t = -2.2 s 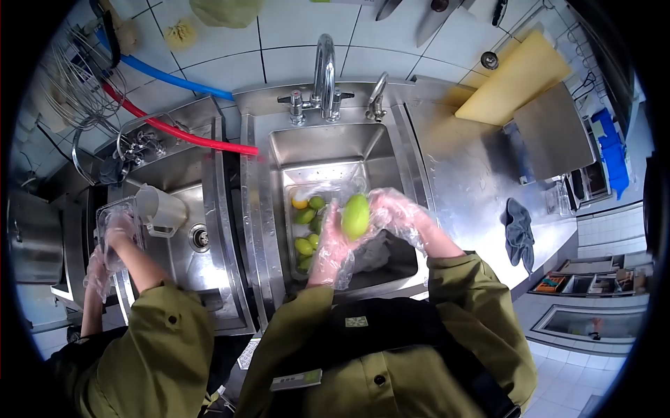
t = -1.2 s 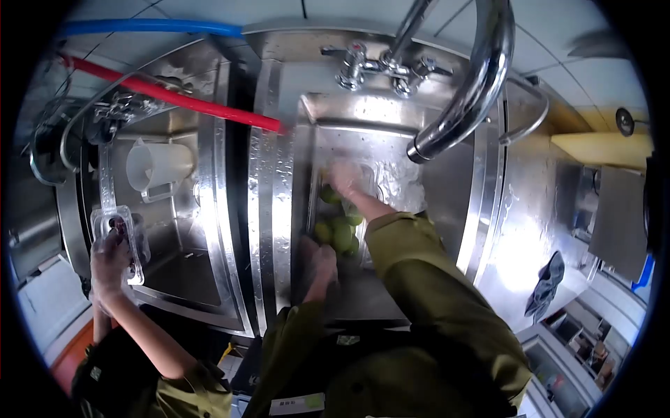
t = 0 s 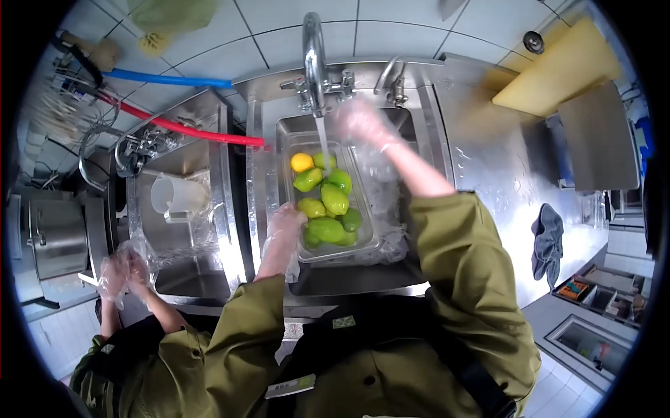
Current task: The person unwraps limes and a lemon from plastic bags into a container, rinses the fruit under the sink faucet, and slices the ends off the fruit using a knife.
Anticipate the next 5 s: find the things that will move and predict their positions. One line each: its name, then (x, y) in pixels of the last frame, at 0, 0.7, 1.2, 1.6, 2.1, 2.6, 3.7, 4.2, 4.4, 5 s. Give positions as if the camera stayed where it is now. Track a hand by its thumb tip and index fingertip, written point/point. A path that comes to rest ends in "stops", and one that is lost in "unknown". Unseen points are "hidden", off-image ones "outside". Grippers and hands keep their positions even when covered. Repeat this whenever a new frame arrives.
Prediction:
left hand: (298, 220)/(300, 215) (320, 229)/(319, 231) (320, 237)/(317, 237) (319, 228)/(312, 222) (343, 229)/(334, 222) (327, 242)/(320, 239) (325, 254)/(314, 248) (335, 221)/(325, 205) (341, 214)/(333, 202) (322, 233)/(320, 230)
right hand: (340, 119)/(346, 119) (352, 195)/(355, 196) (336, 200)/(334, 193) (336, 204)/(332, 190) (332, 213)/(331, 207) (326, 217)/(324, 204) (345, 216)/(342, 202) (342, 225)/(344, 213) (346, 225)/(347, 214) (328, 208)/(325, 196)

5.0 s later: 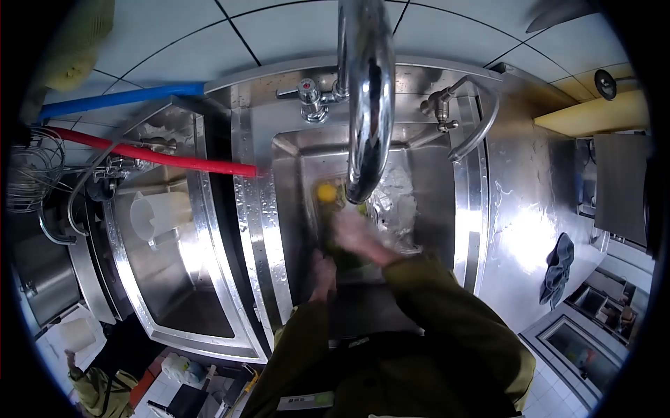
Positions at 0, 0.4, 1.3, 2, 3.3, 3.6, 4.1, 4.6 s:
clear plastic container: (343, 222) (343, 220) (352, 227) (347, 277) (364, 231) (367, 231) (364, 254) (322, 186)
left hand: (329, 256)/(326, 252) (324, 249)/(324, 249) (331, 255)/(331, 253) (307, 280)/(307, 271) (323, 236)/(324, 212) (321, 238)/(321, 213) (319, 298)/(304, 238) (332, 241)/(306, 223)
right hand: (336, 232)/(333, 217) (336, 218)/(333, 206) (391, 105)/(395, 96) (353, 257)/(355, 236) (356, 207)/(346, 203) (351, 170)/(347, 172) (359, 172)/(342, 161) (370, 151)/(371, 142)

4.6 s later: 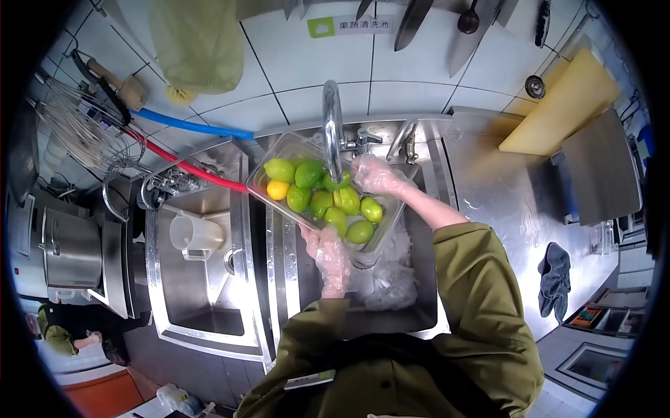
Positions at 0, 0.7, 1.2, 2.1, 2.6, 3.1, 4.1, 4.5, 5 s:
clear plastic container: (325, 196) (326, 189) (349, 242) (349, 266) (343, 281) (346, 276) (460, 264) (494, 261) (496, 261)
large black-handled knife: (468, 40) (468, 40) (468, 40) (468, 40) (468, 40) (468, 40) (468, 40) (468, 40) (494, 21)
left hand: (329, 228)/(313, 218) (325, 217)/(326, 218) (336, 267)/(333, 262) (331, 262)/(327, 261) (342, 269)/(345, 262) (371, 264)/(372, 257) (438, 281)/(443, 265) (481, 283)/(476, 282) (364, 262)/(363, 262)
right hand: (356, 177)/(358, 172) (346, 198)/(350, 193) (384, 239)/(386, 237) (339, 229)/(353, 208) (335, 245)/(344, 231) (343, 240)/(352, 222) (528, 236)/(513, 226) (558, 129)/(552, 119) outside

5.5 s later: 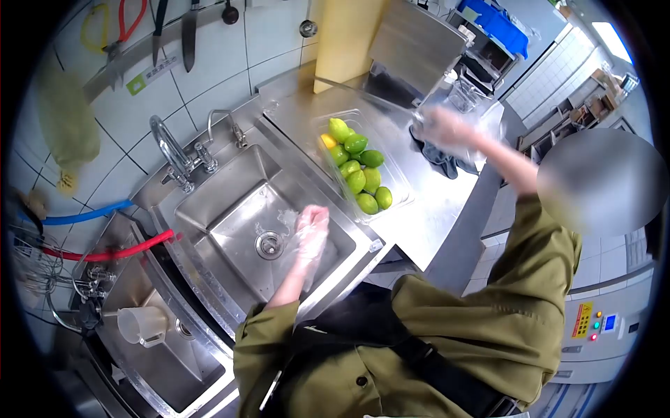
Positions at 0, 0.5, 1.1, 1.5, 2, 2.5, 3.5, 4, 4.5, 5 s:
large black-handled knife: (382, 102) (416, 111) (275, 220) (260, 233) (246, 242) (249, 244) (247, 212) (247, 224) (236, 247) (240, 242)
green lime: (356, 182) (365, 168) (286, 220) (266, 244) (243, 265) (267, 258) (335, 210) (360, 192) stops
green lime: (367, 203) (367, 203) (367, 203) (367, 203) (367, 203) (367, 203) (279, 239) (245, 253) (238, 262) (237, 269)
left hand: (326, 214)/(325, 213) (372, 173)/(363, 154) (284, 230)/(271, 233) (284, 250)/(267, 251) (241, 266)/(229, 266) (256, 259)/(248, 263) (387, 200)/(402, 183) (241, 249)/(235, 252) (242, 252)/(231, 263) (247, 266)/(224, 258)
right hand: (417, 130)/(420, 125) (423, 153)/(421, 162) (347, 217)/(348, 214) (323, 251)/(319, 245) (294, 260)/(297, 257) (309, 267)/(305, 259) (300, 251)/(303, 249) (303, 245)/(304, 242) (293, 265)/(294, 259) (281, 252)/(285, 251)

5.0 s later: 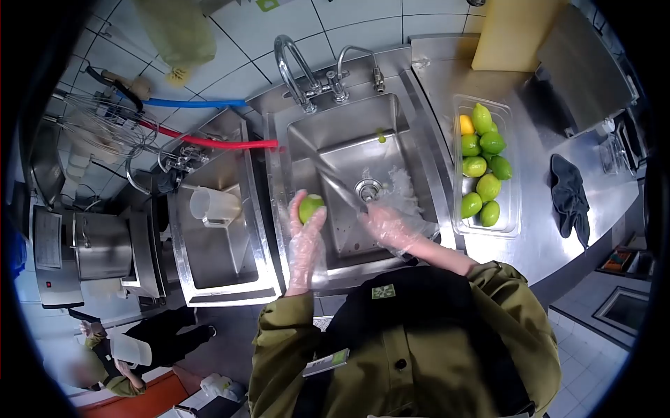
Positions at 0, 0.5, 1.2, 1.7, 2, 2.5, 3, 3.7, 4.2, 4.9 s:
large black-handled knife: (335, 182) (331, 181) (347, 174) (406, 162) (345, 150) (344, 173) (321, 182) (345, 179) (349, 186) (345, 163)
green lime: (311, 209) (327, 207) (459, 193) (470, 209) (475, 215) stops
green lime: (489, 213) (489, 213) (489, 213) (483, 180) (474, 147) (331, 185) (356, 194) (325, 202) (349, 208) (498, 217)
left hand: (321, 212)/(305, 193) (320, 201)/(320, 200) (467, 206)/(461, 180) (487, 218)/(497, 218) (482, 150)/(475, 131) (327, 177)/(324, 178) (359, 193)/(348, 183) (318, 196)/(318, 195) (347, 200)/(346, 196) (514, 202)/(490, 179)
right hand: (364, 214)/(369, 214) (368, 226)/(373, 221) (374, 225)/(369, 217) (406, 224)/(392, 220) (393, 211)/(392, 205) (381, 221)/(382, 216) (362, 223)/(363, 221) (379, 225)/(382, 218) (374, 234)/(375, 224) (387, 225)/(383, 222)

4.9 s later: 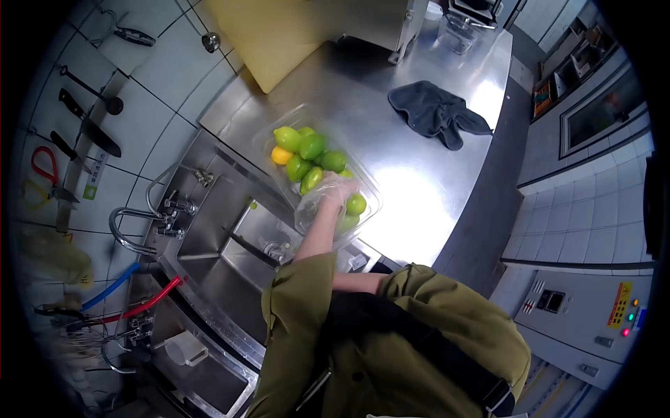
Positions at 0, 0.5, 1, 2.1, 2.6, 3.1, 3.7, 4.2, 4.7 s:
large black-handled knife: (211, 271) (201, 262) (209, 283) (205, 279) (217, 295) hidden hidden (216, 272) (208, 285)
yellowish green lime: (341, 183) (249, 233) (208, 300) (219, 305) (220, 307) (306, 221) (336, 195) stops
dark green lime: (334, 161) (334, 161) (334, 161) (334, 161) (334, 161) (334, 161) (316, 177) (223, 291) (240, 292)
left hand: (363, 180)/(332, 178) (243, 243)/(245, 213) (217, 303)/(204, 298) (212, 303)/(211, 300) (215, 305)/(211, 303) (323, 230)/(301, 205) (310, 166)/(306, 156) (209, 291)/(216, 291) (240, 288)/(231, 283)
right hand: (284, 284)/(281, 282) (276, 263)/(278, 258) (260, 304)/(263, 297) (241, 296)/(244, 291) (262, 304)/(260, 299) (281, 303)/(280, 301) (281, 276)/(282, 271) (262, 293)/(266, 281) (254, 300)/(258, 298)

